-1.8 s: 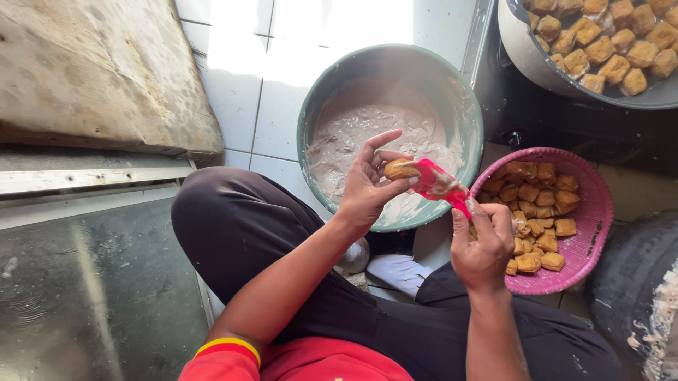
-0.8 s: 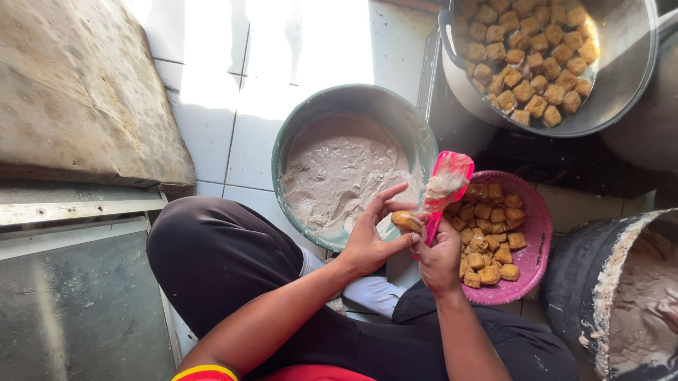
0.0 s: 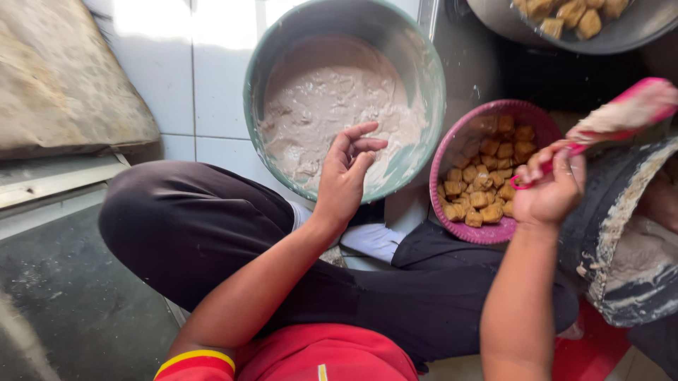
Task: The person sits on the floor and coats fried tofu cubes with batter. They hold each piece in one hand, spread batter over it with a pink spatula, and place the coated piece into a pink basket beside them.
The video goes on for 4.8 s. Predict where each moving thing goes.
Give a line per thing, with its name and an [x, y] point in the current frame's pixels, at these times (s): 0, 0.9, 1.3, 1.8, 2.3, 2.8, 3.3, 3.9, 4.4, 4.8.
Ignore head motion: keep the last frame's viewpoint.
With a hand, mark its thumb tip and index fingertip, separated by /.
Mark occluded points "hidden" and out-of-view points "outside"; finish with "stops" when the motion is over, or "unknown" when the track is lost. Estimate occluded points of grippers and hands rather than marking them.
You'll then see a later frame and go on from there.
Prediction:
pink spatula: [595, 130] [514, 149] [470, 151] [468, 139] [423, 158] [438, 165] [446, 159] [453, 172] outside [592, 149]
fried tofu cube: hidden [456, 171] [402, 173] [413, 178] [409, 161] [407, 155] [377, 147] [411, 182] [577, 0] hidden
left hand: [373, 155]/[374, 125] [413, 167]/[412, 145] [401, 173]/[397, 164] [407, 175]/[412, 170] [405, 166]/[407, 147] [408, 177]/[406, 135] [380, 160]/[380, 136] [407, 200]/[421, 152] [424, 203]/[432, 154] [402, 172]/[411, 150]
right hand: [565, 149]/[559, 150] [463, 176]/[481, 178] [413, 185]/[430, 174] [424, 173]/[431, 165] [427, 177]/[411, 175] [438, 180]/[440, 173] [448, 176]/[438, 173] [416, 204]/[414, 183] [633, 36]/[615, 46] [548, 138]/[542, 144]

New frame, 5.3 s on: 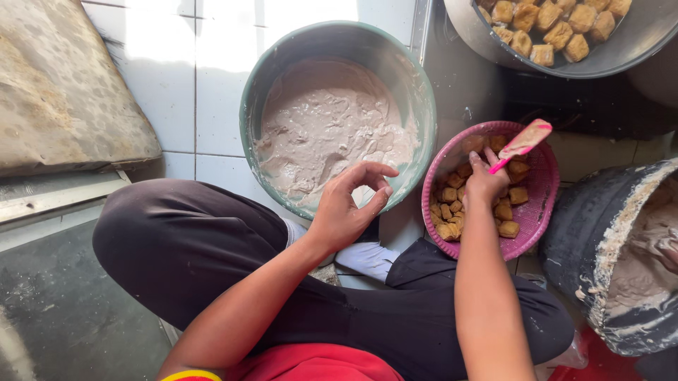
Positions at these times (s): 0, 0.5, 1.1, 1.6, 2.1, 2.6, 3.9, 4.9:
pink spatula: [515, 150] [518, 156] [459, 168] [467, 170] [409, 185] [409, 178] [406, 183] [437, 204]
fried tofu cube: hidden [466, 149] [390, 188] [392, 196] [358, 173] [394, 181] [387, 181] [362, 175]
left hand: [388, 191]/[392, 174] [395, 193]/[402, 174] [384, 205]/[385, 181] [377, 196]/[385, 175] [360, 168]/[356, 173] [385, 197]/[390, 181] [382, 194]/[393, 162] [368, 186]/[364, 165]
right hand: [471, 143]/[489, 132] [474, 154]/[479, 150] [403, 196]/[413, 179] [409, 202]/[420, 186] [418, 200]/[383, 216] [408, 199]/[392, 202] [417, 198]/[409, 189] [449, 217]/[447, 206]

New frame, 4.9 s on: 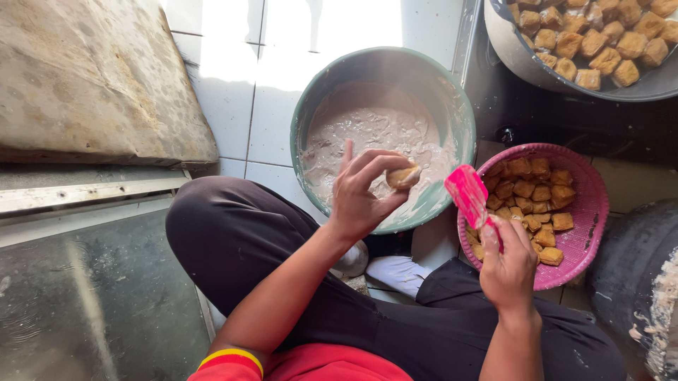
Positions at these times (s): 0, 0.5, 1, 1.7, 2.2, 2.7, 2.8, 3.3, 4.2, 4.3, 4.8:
pink spatula: [475, 212] [455, 206] [518, 161] [581, 203] [562, 187] [580, 183] [578, 174] [468, 131] [372, 218] [394, 219] [454, 192]
fried tofu cube: [403, 177] [414, 197] [483, 166] hidden hidden hidden hidden hidden hidden hidden hidden
fried tofu cube: hidden hidden hidden hidden hidden [531, 177] [521, 161] [398, 158] [378, 144] [378, 149] [418, 208]
left hand: [407, 188]/[405, 167] [414, 210]/[420, 190] [436, 218]/[436, 178] [424, 204]/[430, 193] [426, 200]/[430, 191] [435, 206]/[439, 196] [433, 200]/[438, 184] [389, 156]/[398, 154] [371, 141]/[375, 143] [379, 146]/[377, 149] [422, 208]/[415, 196]
right hand: [487, 225]/[485, 214] [464, 227]/[447, 226] [473, 178]/[478, 170] [535, 191]/[542, 191] [520, 179]/[543, 176] [537, 169]/[544, 166] [530, 163]/[535, 159] [433, 163]/[428, 155] [380, 225]/[378, 225] [395, 227]/[388, 227] [424, 222]/[436, 213]

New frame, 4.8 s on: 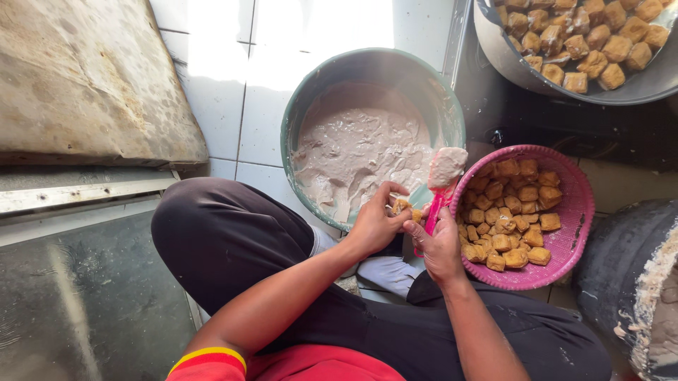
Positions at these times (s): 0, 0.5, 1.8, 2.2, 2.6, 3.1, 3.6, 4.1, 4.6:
pink spatula: [440, 194] [458, 189] [439, 202] [430, 198] [425, 213] [459, 200] [608, 102] [609, 197] [528, 175]
fried tofu cube: [405, 210] [411, 214] [406, 176] [384, 167] [391, 175] [412, 197] [548, 98] hidden hidden
left hand: [408, 210]/[402, 198] [416, 209]/[413, 209] [409, 189]/[406, 165] [391, 180]/[386, 159] [397, 185]/[395, 163] [414, 210]/[417, 189] [414, 212]/[418, 185] [398, 197]/[404, 192] [405, 192]/[408, 187]
right hand: [410, 223]/[422, 215] [432, 212]/[434, 204] [444, 213]/[449, 199] [439, 213]/[443, 202] [436, 223]/[438, 210] [417, 226]/[416, 209] [537, 107]/[549, 97] [575, 176]/[569, 196] [484, 162]/[497, 171]

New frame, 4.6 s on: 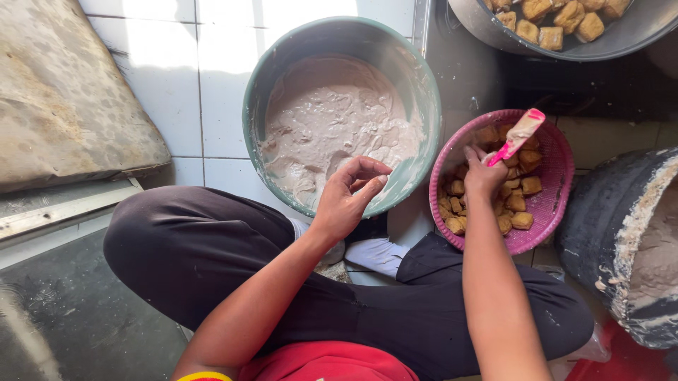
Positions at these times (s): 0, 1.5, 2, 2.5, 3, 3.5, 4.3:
pink spatula: [510, 145] [330, 181] [346, 197] [424, 164] [440, 161] [406, 167] [416, 178]
fried tofu cube: hidden [290, 132] [290, 131] [393, 197] [381, 171] [380, 157] [360, 151]
left hand: [383, 181]/[386, 175] [294, 136]/[288, 107] [292, 135]/[285, 112] [401, 201]/[397, 192] [382, 170]/[384, 174] [383, 170]/[378, 149] [373, 163]/[365, 141]
right hand: [464, 135]/[478, 144] [337, 185]/[330, 178] [361, 210]/[360, 217] [398, 202]/[405, 193] [432, 188]/[416, 194] [416, 190]/[403, 179] [432, 192]/[435, 178]

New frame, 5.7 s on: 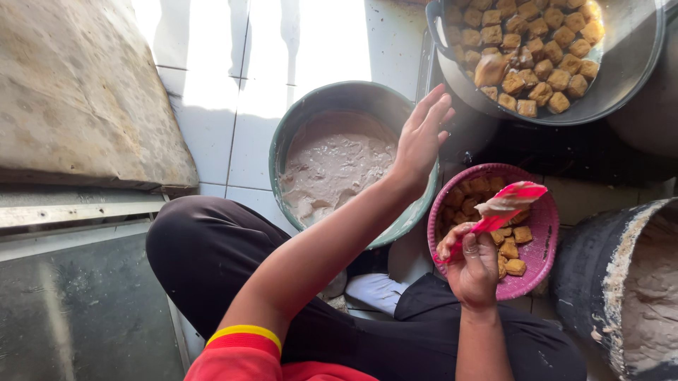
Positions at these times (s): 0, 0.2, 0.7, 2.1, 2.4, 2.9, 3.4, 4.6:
pink spatula: [495, 218] [528, 222] [517, 198] [345, 200] [341, 232] [406, 199] [426, 196] [426, 197]
fried tofu cube: hidden hidden hidden [310, 139] [315, 140] [366, 191] [402, 219] [398, 180]
left hand: [445, 105]/[443, 91] [403, 136]/[412, 124] [356, 172]/[366, 166] [297, 144]/[317, 140] [301, 142]/[317, 131] [368, 194]/[362, 177] [401, 221]/[407, 208] [388, 190]/[388, 182]
right hand: [473, 236]/[462, 233] [493, 237]/[495, 237] [476, 184]/[496, 195] [357, 206]/[352, 202] [356, 236]/[349, 231] [397, 226]/[400, 224] [410, 219]/[410, 216] [430, 212]/[427, 201]

